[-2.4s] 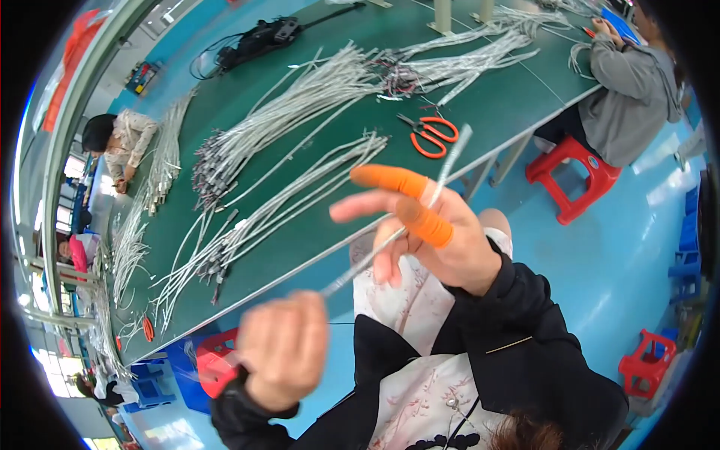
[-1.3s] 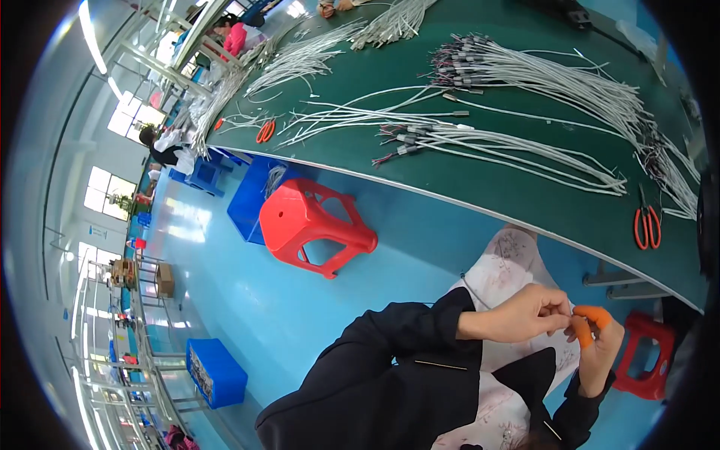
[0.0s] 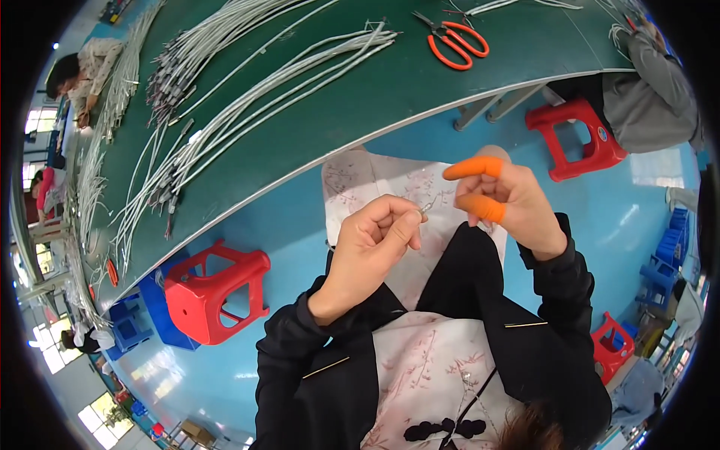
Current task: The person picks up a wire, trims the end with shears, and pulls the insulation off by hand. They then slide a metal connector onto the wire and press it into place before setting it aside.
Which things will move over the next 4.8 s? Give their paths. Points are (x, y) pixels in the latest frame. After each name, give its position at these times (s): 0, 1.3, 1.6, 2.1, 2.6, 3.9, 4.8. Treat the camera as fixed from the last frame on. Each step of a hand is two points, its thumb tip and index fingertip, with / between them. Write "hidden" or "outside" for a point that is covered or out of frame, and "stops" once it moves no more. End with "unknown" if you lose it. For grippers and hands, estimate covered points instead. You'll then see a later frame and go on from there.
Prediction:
white braided wire: (425, 211) (390, 178) (402, 182) (406, 191) (404, 200) (401, 195) (400, 202)
orange-handled shears: (452, 39) (460, 40) (486, 179) (450, 219) (438, 220) (436, 212) (445, 213)
left hand: (413, 215)/(423, 219) (381, 183)/(393, 180) (393, 183)/(402, 180) (402, 195)/(408, 188) (401, 205)/(403, 190) (399, 196)/(398, 187) (395, 201)/(405, 199)
right hand: (465, 197)/(454, 184) (478, 66)/(470, 43) (488, 190)/(484, 144) (449, 251)/(455, 201) (438, 246)/(439, 191) (438, 230)/(434, 187) (448, 232)/(436, 192)

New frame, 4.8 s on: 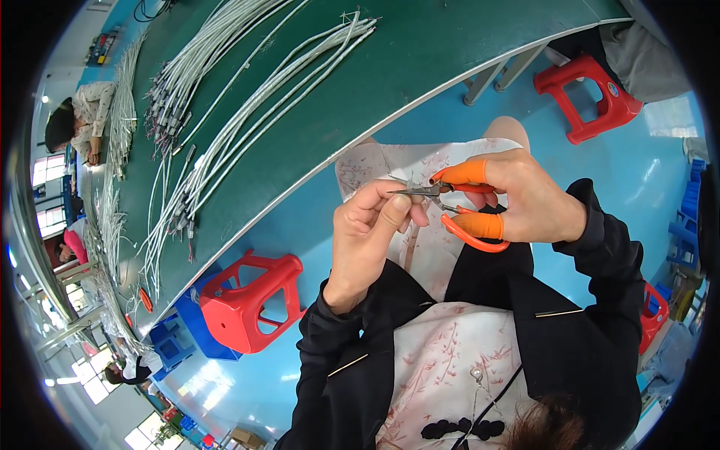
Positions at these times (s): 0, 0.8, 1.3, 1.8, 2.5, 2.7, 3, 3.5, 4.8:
left hand: (404, 199)/(415, 195) (407, 199)/(405, 191) (398, 198)/(412, 193) (402, 198)/(418, 197) (409, 206)/(414, 196) (407, 205)/(415, 197) (406, 209)/(414, 204) (410, 204)/(412, 198) (406, 214)/(424, 213)

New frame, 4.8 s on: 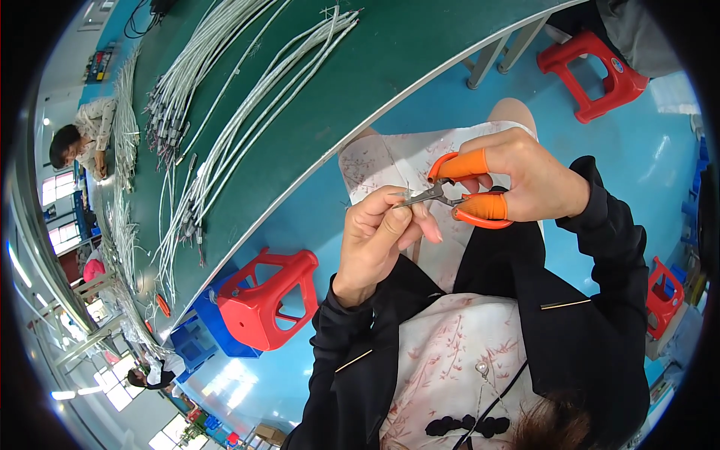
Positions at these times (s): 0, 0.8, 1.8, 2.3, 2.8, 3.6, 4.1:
white braided wire: (405, 202) (406, 208) (428, 186) (383, 254) (394, 262) (459, 238) (455, 232)
orange-handled shears: (453, 192) (451, 194) (402, 18) stops
left hand: (403, 208)/(421, 206) (397, 215)/(422, 226) (414, 207)/(415, 188) (440, 294)/(451, 283) (450, 306)/(459, 292) (448, 248)/(449, 240) (445, 243)/(438, 240)
right hand: (465, 211)/(443, 179) (466, 209)/(443, 181) (452, 198)/(447, 180) (485, 289)/(489, 276) (492, 298)/(498, 287) (485, 246)/(476, 223) (476, 244)/(463, 221)

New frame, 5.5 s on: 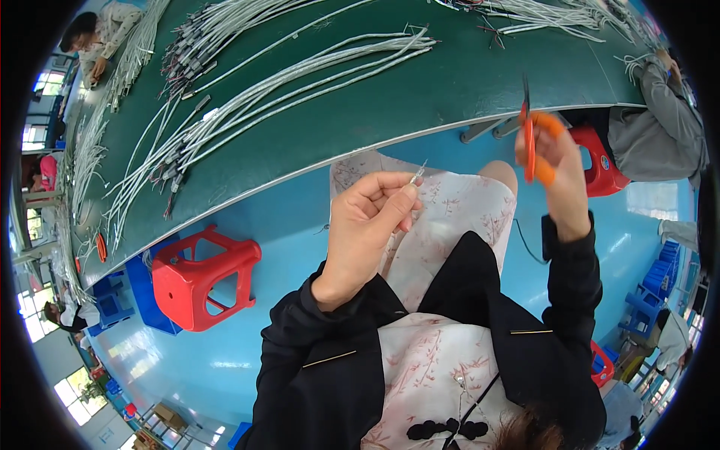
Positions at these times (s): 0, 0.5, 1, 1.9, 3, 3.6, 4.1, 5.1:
white braided wire: (414, 181) (426, 190) (427, 194) (425, 200) (425, 199) (394, 170) (433, 198) (412, 196)
orange-handled shears: (528, 135) (466, 231) (457, 224) (462, 219) (460, 221) (495, 139) (477, 54) (477, 54)
left hand: (410, 191)/(415, 185) (428, 200)/(426, 187) (425, 205)/(423, 195) (423, 209)/(424, 200) (419, 202)/(418, 198) (389, 179)/(393, 171) (416, 207)/(425, 190) (405, 206)/(416, 201)
right hand: (522, 147)/(520, 115) (459, 255)/(463, 215) (451, 247)/(460, 200) (455, 233)/(460, 198) (460, 234)/(457, 202) (498, 154)/(500, 129) (448, 205)/(448, 186) (510, 122)/(501, 102)

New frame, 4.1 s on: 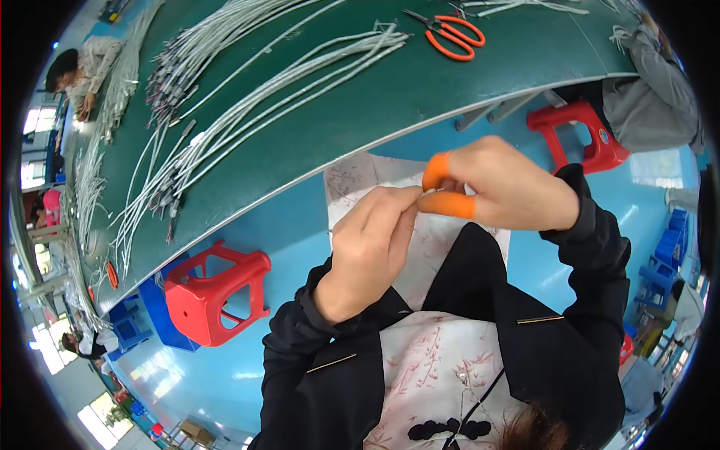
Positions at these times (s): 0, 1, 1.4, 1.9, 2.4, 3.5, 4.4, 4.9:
white braided wire: (422, 196) (400, 195) (409, 209) (397, 243) (381, 228) (380, 221) (388, 216) (386, 214)
left hand: (406, 206)/(412, 189) (393, 207)/(406, 200) (402, 200)/(402, 180) (375, 205)/(377, 192) (370, 205)/(370, 199) (368, 201)/(367, 200) (379, 224)/(376, 204) (371, 216)/(372, 211)
right hand: (438, 201)/(436, 181) (495, 107)/(483, 87) (426, 194)/(409, 190) (411, 224)/(403, 217) (401, 226)/(407, 210) (397, 225)/(404, 214) (400, 227)/(411, 218) (398, 223)/(410, 219)

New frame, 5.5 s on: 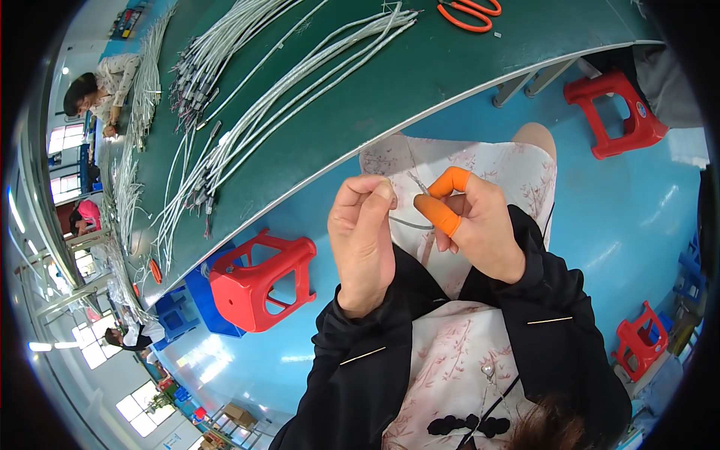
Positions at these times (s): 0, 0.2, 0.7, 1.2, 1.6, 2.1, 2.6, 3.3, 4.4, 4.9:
white braided wire: (419, 225) (422, 220) (422, 179) (393, 148) (385, 141) (387, 141) (390, 144) (394, 147) (388, 149) (391, 158)
orange-handled shears: (465, 10) (465, 10) (465, 10) (463, 9) outside (507, 115) (468, 178) (462, 180) (442, 183) (444, 168)
left hand: (386, 193)/(388, 183) (404, 194)/(408, 177) (410, 180)/(413, 168) (390, 162)/(396, 147) (381, 153)/(389, 141) (385, 154)/(389, 142) unknown
right hand: (421, 205)/(432, 204) (424, 197)/(433, 195) (421, 181)/(427, 165) (487, 11)/outside (486, 11)/outside (509, 133)/(494, 91) (475, 209)/(471, 157) (464, 204)/(476, 163) (451, 195)/(451, 156) (449, 177)/(451, 137)

